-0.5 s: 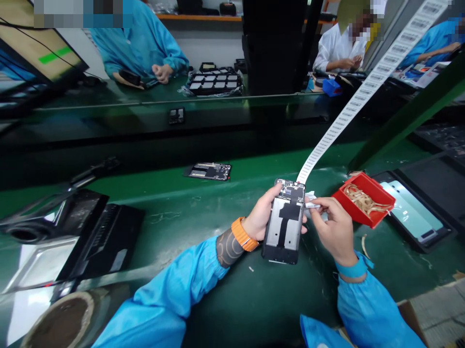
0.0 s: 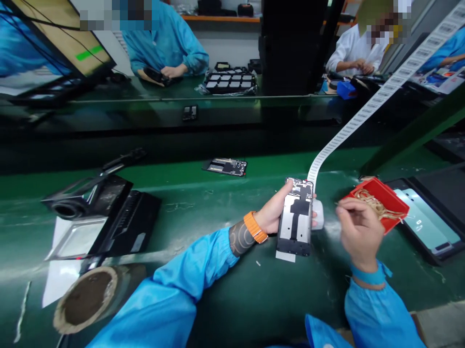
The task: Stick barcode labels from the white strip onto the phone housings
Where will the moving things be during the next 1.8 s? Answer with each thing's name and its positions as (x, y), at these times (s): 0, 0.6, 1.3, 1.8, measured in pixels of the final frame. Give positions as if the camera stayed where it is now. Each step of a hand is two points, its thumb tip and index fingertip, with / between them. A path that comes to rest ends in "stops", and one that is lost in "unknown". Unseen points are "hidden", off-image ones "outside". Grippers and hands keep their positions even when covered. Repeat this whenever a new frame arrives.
black phone housing: (296, 218) (279, 194) (283, 191) (289, 184)
white barcode label strip: (363, 115) (339, 142) stops
small white barcode label: (338, 204) (289, 221) (277, 227) hidden
left hand: (294, 184)/(315, 201) (282, 171)/(294, 175) (287, 165)/(297, 172) (263, 159)/(278, 170)
right hand: (342, 207)/(344, 209) (291, 218)/(295, 223) (280, 224)/(284, 231) (296, 218)/(302, 201)

